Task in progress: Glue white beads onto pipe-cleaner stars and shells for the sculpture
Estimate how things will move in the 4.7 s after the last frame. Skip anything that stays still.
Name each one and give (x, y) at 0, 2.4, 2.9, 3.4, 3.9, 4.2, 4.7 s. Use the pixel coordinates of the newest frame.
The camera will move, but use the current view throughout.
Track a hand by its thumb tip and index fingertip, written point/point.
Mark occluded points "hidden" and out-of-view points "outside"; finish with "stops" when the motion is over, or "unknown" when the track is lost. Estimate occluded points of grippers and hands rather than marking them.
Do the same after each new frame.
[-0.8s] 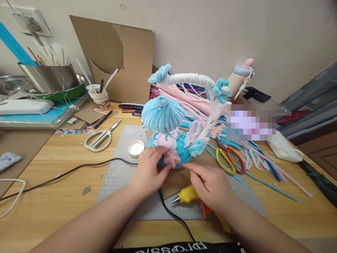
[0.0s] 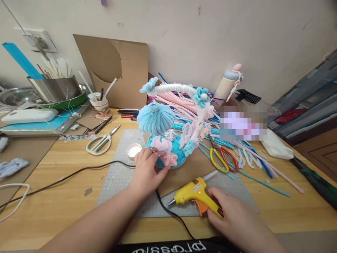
yellow hot glue gun: (198, 193) (206, 188) (208, 191) (207, 192) (206, 188) (205, 182) (197, 189)
small white bead: hidden hidden hidden hidden (136, 156) (154, 182) (154, 188)
left hand: (167, 165)/(164, 156) (129, 146)/(132, 148) (141, 149)/(142, 149) (142, 150)/(143, 150) (136, 157)/(134, 160) (154, 183)/(154, 183) (153, 187)/(153, 189)
right hand: (210, 208)/(209, 205) (200, 199)/(197, 206) (201, 204)/(195, 208) (200, 204)/(197, 209) (200, 199)/(195, 207) (202, 197)/(191, 195) (197, 203)/(184, 201)

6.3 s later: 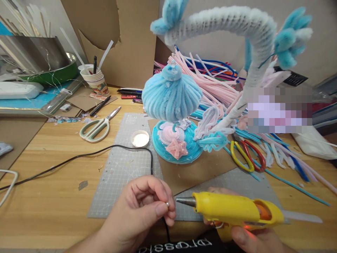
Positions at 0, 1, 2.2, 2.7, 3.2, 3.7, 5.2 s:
small white bead: (167, 204) (168, 205) (166, 193) (167, 194) (166, 201) (168, 205) (168, 207)
left hand: (171, 206)/(166, 205) (169, 202)/(168, 203) (169, 193)/(170, 193) (170, 194)/(168, 191) (169, 202)/(163, 203) (171, 207)/(165, 206) (170, 208)/(165, 204)
right hand: (240, 238)/(209, 225) (239, 234)/(208, 222) (241, 241)/(210, 222) (239, 237)/(208, 223) (235, 243)/(204, 221) (231, 243)/(208, 227) (229, 239)/(210, 231)

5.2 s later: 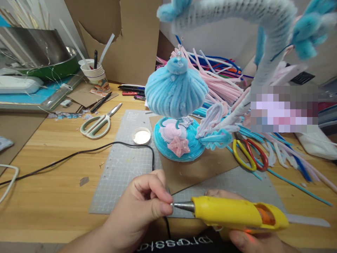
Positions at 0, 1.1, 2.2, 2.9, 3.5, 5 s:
yellow hot glue gun: (238, 214) (236, 208) (202, 198) stops
pink pipe-cleaner star: (179, 146) (179, 146) (182, 146) (186, 180) (202, 199) (201, 199)
small white bead: (171, 204) (169, 201) (168, 151) (165, 177) (179, 195) (183, 194)
left hand: (173, 206)/(167, 201) (171, 202)/(165, 201) (175, 154)/(166, 151) (166, 178)/(159, 177) (178, 197)/(174, 197) (180, 195)/(182, 199)
right hand: (234, 238)/(213, 229) (229, 230)/(215, 203) (187, 162)/(180, 135) (178, 186)/(177, 165) (201, 197)/(195, 182) (196, 204)/(204, 189)

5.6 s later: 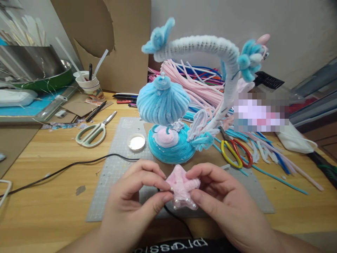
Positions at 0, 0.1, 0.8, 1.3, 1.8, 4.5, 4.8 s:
yellow hot glue gun: (191, 195) (191, 195) (191, 195) (191, 195) (191, 195) (227, 188) (225, 185)
pink pipe-cleaner star: (182, 189) (181, 190) (181, 188) (177, 187) (170, 167) (171, 148) (171, 148)
left hand: (170, 192)/(171, 192) (169, 192)/(170, 192) (167, 190)/(171, 194) (166, 189)/(166, 178) (169, 165)/(165, 162) (126, 147)/(129, 150) (128, 149)/(130, 152)
right hand: (186, 190)/(187, 178) (184, 189)/(186, 177) (185, 192)/(188, 181) (186, 186)/(187, 176) (218, 179)/(210, 171) (228, 207)/(221, 210) (224, 202)/(216, 206)

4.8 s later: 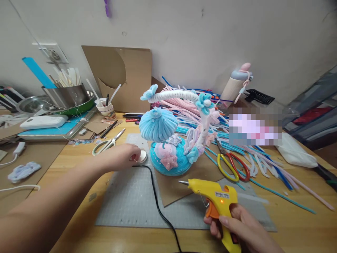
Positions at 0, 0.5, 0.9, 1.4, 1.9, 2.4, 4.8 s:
yellow hot glue gun: (216, 195) (220, 194) (223, 202) (216, 205) (216, 207) (214, 205) (211, 207)
small white bead: hidden hidden (163, 189) (160, 196) (161, 193) (161, 192) (162, 200)
left hand: (134, 161)/(135, 164) (146, 166)/(142, 167) (163, 192)/(164, 194) (161, 196)/(162, 198) (163, 195)/(162, 193) (164, 192)/(162, 191) (163, 200)/(160, 201)
right hand: (214, 212)/(209, 217) (215, 211)/(208, 211) (214, 217)/(201, 210) (203, 217)/(196, 220) (203, 217)/(195, 221) (199, 217)/(192, 213) (209, 224)/(193, 225)

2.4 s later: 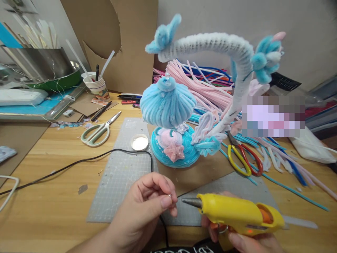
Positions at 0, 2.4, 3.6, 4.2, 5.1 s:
yellow hot glue gun: (240, 214) (236, 216) hidden (234, 218) (238, 220)
small white bead: (170, 196) (172, 209) stops
left hand: (175, 197)/(170, 194) (175, 209)/(169, 209) stops
right hand: (221, 228)/(210, 222) (242, 246)/(211, 236) unknown

